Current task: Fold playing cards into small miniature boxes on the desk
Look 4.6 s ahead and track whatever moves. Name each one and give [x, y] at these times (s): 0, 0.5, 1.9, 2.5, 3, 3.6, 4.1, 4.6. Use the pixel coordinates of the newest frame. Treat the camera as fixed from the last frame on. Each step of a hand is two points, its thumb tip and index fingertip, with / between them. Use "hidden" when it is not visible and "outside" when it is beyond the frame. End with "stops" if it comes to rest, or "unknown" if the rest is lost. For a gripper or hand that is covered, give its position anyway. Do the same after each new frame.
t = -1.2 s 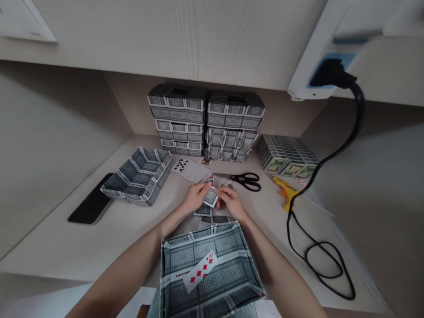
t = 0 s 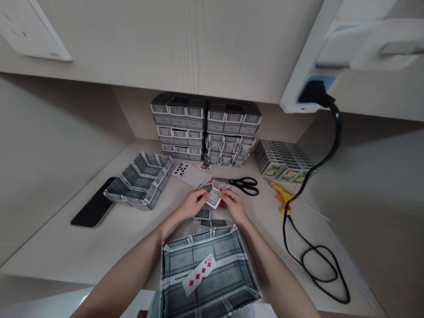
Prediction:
gray-backed folded playing card: [213, 198] [214, 202] [213, 208] stops
gray-backed folded playing card: hidden hidden [188, 174] [215, 194] [217, 196] [216, 191] [215, 192] [215, 196]
left hand: [211, 196]/[207, 203] [211, 195]/[203, 203] [185, 181]/[185, 175] [209, 195]/[212, 190] [215, 199]/[216, 197] [215, 195]/[211, 188] [215, 193]/[210, 188] [214, 191]/[210, 191]
right hand: [219, 193]/[218, 200] [217, 194]/[218, 196] [222, 193]/[219, 194] [212, 201]/[220, 182] [213, 201]/[215, 189] [213, 199]/[215, 188] [216, 196]/[215, 187] [218, 194]/[215, 190]

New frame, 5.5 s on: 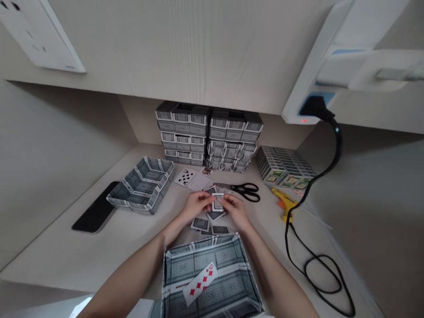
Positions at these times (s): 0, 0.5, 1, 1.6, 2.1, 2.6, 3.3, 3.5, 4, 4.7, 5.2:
right hand: [220, 200]/[217, 199] [220, 200]/[218, 200] [219, 201]/[218, 200] [219, 200]/[218, 201] [219, 201]/[218, 200] [223, 198]/[221, 199] [223, 198]/[222, 200] [223, 197]/[223, 201] [220, 197]/[219, 202] [220, 197]/[218, 206] [220, 197]/[219, 207]

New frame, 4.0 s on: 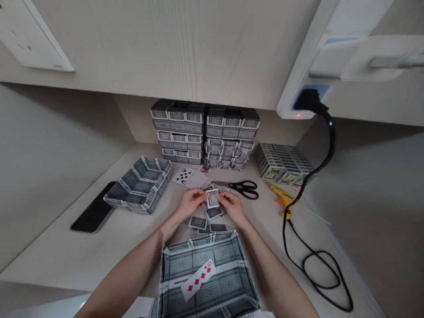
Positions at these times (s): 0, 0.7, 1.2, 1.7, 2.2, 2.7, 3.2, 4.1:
gray-backed folded playing card: [213, 199] [213, 199] [214, 198] [213, 198] [214, 199] [215, 200] [217, 198] [222, 203]
left hand: [210, 196]/[207, 200] [210, 195]/[208, 200] [211, 195]/[209, 199] [215, 202]/[209, 208] [215, 202]/[210, 208] [216, 202]/[211, 209] [216, 201]/[212, 210] [214, 204]/[211, 213]

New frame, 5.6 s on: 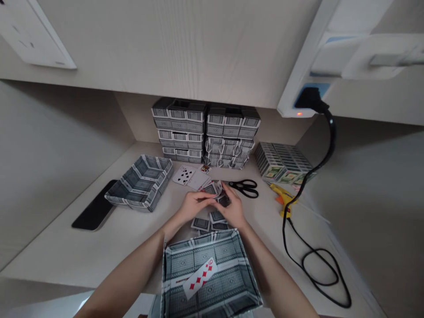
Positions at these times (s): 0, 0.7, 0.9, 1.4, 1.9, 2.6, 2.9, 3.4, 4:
right hand: [213, 202]/[220, 183] [212, 203]/[217, 188] [210, 203]/[215, 191] [210, 207]/[212, 192] [214, 200]/[213, 192] [217, 197]/[214, 195] [217, 197]/[215, 196] stops

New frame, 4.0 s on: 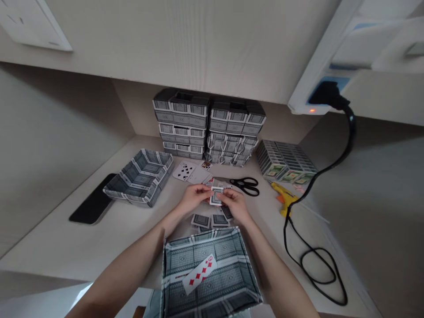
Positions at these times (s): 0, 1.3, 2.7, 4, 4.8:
left hand: [215, 194]/[213, 193] [215, 194]/[211, 195] [217, 195]/[211, 205] [214, 193]/[215, 202] [215, 194]/[214, 207]
right hand: [218, 195]/[218, 196] [221, 194]/[220, 197] [220, 194]/[223, 200] [219, 193]/[216, 202] [216, 195]/[216, 209]

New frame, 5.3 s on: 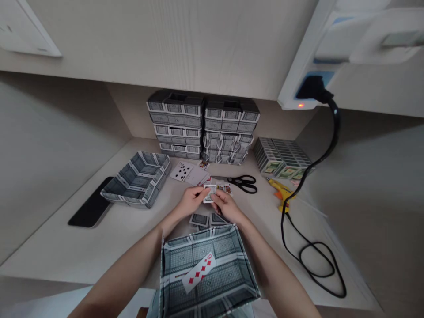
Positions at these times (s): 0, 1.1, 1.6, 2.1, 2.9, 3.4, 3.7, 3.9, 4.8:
gray-backed folded playing card: [209, 193] [215, 194] [218, 197] stops
gray-backed folded playing card: hidden [187, 173] [202, 178] [219, 195] [219, 190] [216, 189] [228, 186] [234, 187] [225, 184]
gray-backed folded playing card: hidden [202, 194] [202, 194] [202, 194] [202, 194] [202, 194] [202, 194] [202, 194] [204, 185]
left hand: [210, 192]/[208, 201] [184, 183]/[185, 174] [195, 182]/[197, 176] [215, 200]/[218, 194] [215, 201]/[215, 183] [213, 197]/[213, 187] [202, 184]/[204, 182] [207, 197]/[208, 186] [207, 194]/[208, 178]
right hand: [211, 195]/[213, 202] [220, 192]/[220, 183] [217, 194]/[218, 182] [211, 200]/[215, 182] [213, 197]/[214, 186] [217, 192]/[215, 185] [228, 186]/[229, 182] [233, 185]/[235, 180] [220, 195]/[225, 179]

